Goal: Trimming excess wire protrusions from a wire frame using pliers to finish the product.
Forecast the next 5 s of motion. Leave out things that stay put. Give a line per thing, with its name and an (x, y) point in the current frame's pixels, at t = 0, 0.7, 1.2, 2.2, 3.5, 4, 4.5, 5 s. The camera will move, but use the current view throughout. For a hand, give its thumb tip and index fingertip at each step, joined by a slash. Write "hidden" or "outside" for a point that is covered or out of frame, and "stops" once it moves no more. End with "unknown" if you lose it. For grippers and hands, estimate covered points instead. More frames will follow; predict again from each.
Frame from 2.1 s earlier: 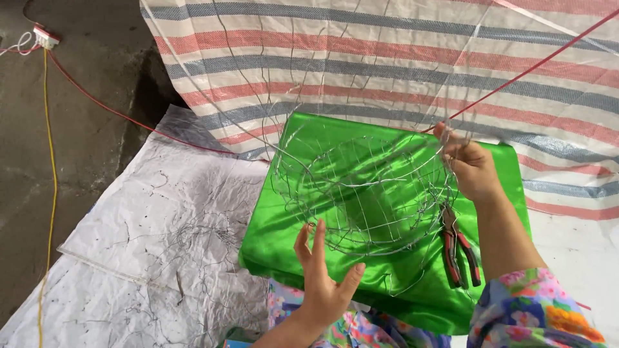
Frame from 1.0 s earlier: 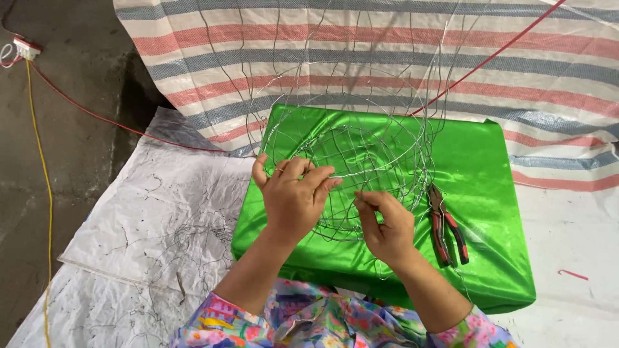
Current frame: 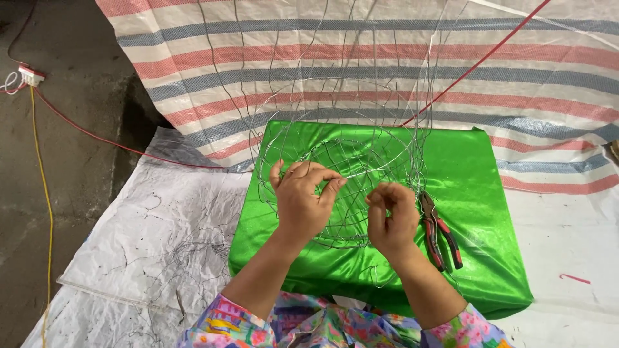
left hand: (344, 177)/(339, 180) (318, 192)/(320, 184) (375, 187)/(370, 183) (367, 183)/(356, 192) (380, 190)/(367, 190) (377, 191)/(367, 190) (373, 188)/(366, 187) (372, 187)/(364, 188)
right hand: (377, 193)/(383, 184) (374, 177)/(377, 176) (379, 180)/(381, 182) (368, 88)/(362, 79) (360, 155)/(363, 161) (351, 145)/(352, 153) (338, 135)/(344, 141) (367, 142)/(375, 154)

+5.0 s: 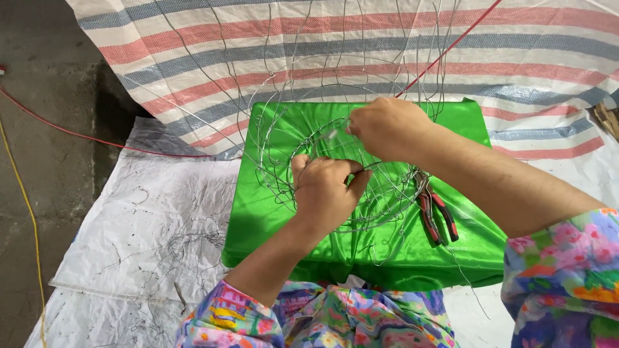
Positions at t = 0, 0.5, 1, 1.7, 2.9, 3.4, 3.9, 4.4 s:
silver wire basket frame: (339, 155) (347, 158) (351, 158) (356, 151) (361, 147) (363, 142) (360, 153) (356, 150)
left hand: (369, 172)/(362, 173) (372, 176)/(365, 175) (369, 171)/(364, 171) (375, 161)/(367, 167) (391, 152)/(380, 171) (396, 154)/(378, 171) (397, 167)/(380, 185) (346, 232)/(342, 220)
right hand: (361, 124)/(369, 137) (398, 152)/(396, 148) (395, 200)/(390, 185) (487, 289)/(478, 273) outside (384, 103)/(371, 86) (391, 51)/(382, 49) (427, 141)/(431, 122)

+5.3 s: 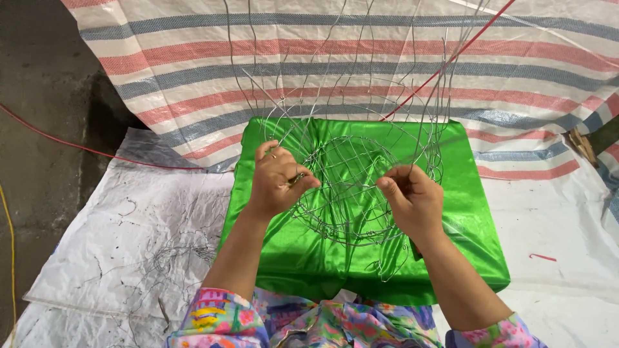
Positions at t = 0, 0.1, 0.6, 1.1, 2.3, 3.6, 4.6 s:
silver wire basket frame: (348, 164) (347, 166) (344, 167) (341, 153) (316, 159) (320, 164) (326, 161)
left hand: (321, 183)/(308, 179) (323, 183)/(310, 170) (287, 158)/(276, 144) (266, 145)/(268, 139) (348, 213)/(335, 193) (338, 176)/(334, 175) (354, 180)/(345, 174)
right hand: (378, 176)/(385, 180) (385, 170)/(385, 176) (403, 171)/(384, 173) (421, 149)/(402, 148) (375, 192)/(378, 179) (358, 163)/(351, 165) (335, 121)/(335, 130)

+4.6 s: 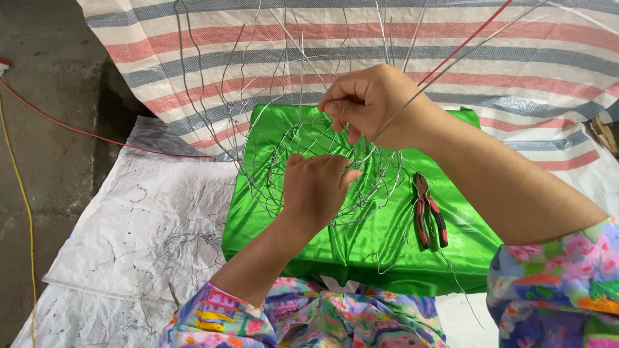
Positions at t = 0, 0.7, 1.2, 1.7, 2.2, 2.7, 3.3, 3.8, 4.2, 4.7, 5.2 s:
silver wire basket frame: (322, 150) (314, 150) (318, 150) (320, 152) (319, 151) (320, 150) (326, 149) (323, 149) (324, 151) (339, 159) (338, 159)
left hand: (354, 171)/(345, 165) (356, 166)/(344, 168) (359, 171)/(345, 170) (357, 169)/(345, 168) (361, 174)/(350, 173) (359, 172)/(346, 172) (366, 170)/(352, 169) (364, 169)/(350, 168) (367, 173)/(350, 178) (371, 191)/(363, 198) (362, 191)/(354, 199)
right hand: (332, 108)/(332, 118) (340, 111)/(340, 117) (334, 118)/(327, 118) (374, 177)/(362, 165) (331, 165)/(334, 115) (337, 145)/(328, 151) (335, 150)/(323, 153) (344, 142)/(325, 161) (339, 132)/(336, 176) (357, 183)/(348, 196) (371, 206)/(353, 178)

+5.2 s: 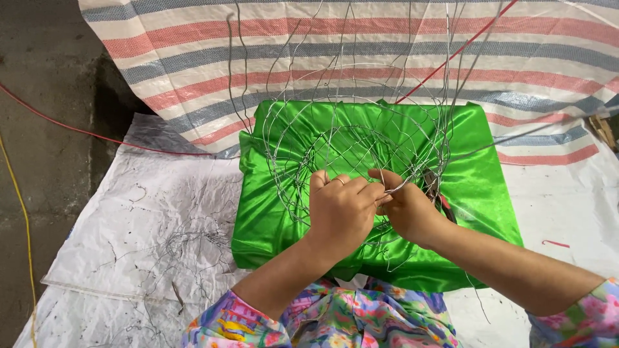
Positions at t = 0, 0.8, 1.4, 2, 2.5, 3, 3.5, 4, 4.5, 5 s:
left hand: (383, 190)/(375, 198) (388, 183)/(381, 196) (386, 185)/(380, 199) (392, 185)/(381, 189) (391, 186)/(382, 187) (394, 180)/(384, 177) (388, 195)/(385, 169) (393, 189)/(381, 183) (383, 185)/(374, 178) (357, 164)/(356, 174)
right hand: (385, 204)/(366, 176) (394, 192)/(392, 166) (380, 194)/(388, 163) (397, 211)/(392, 196) (469, 270)/(439, 253) (385, 209)/(379, 199) (388, 186)/(385, 190) (396, 161)/(392, 170) (382, 163)/(379, 166) (394, 171)/(389, 173)

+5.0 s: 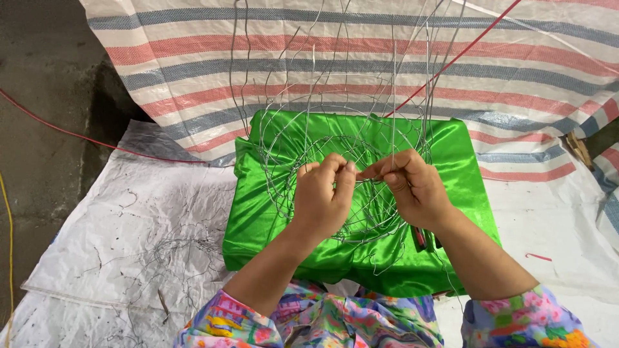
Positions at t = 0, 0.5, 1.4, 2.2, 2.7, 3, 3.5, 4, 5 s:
silver wire basket frame: (343, 162) (342, 163) (342, 166) (339, 168) (338, 170) (339, 173) (345, 172) (343, 173) (334, 138)
left hand: (352, 164)/(351, 175) (350, 156)/(355, 180) (347, 158)/(358, 170) (330, 157)/(343, 159) (343, 166)/(345, 156) (335, 163)/(339, 152) (287, 203)/(282, 190) (255, 177)/(250, 166) (248, 199)/(244, 199)
right hand: (386, 172)/(382, 175) (372, 178)/(375, 177) (375, 180)/(369, 169) (377, 164)/(373, 159) (432, 118)/(455, 79) (433, 114)/(439, 105) (447, 200)/(461, 188) (350, 209)/(357, 196) (392, 123)/(406, 147)

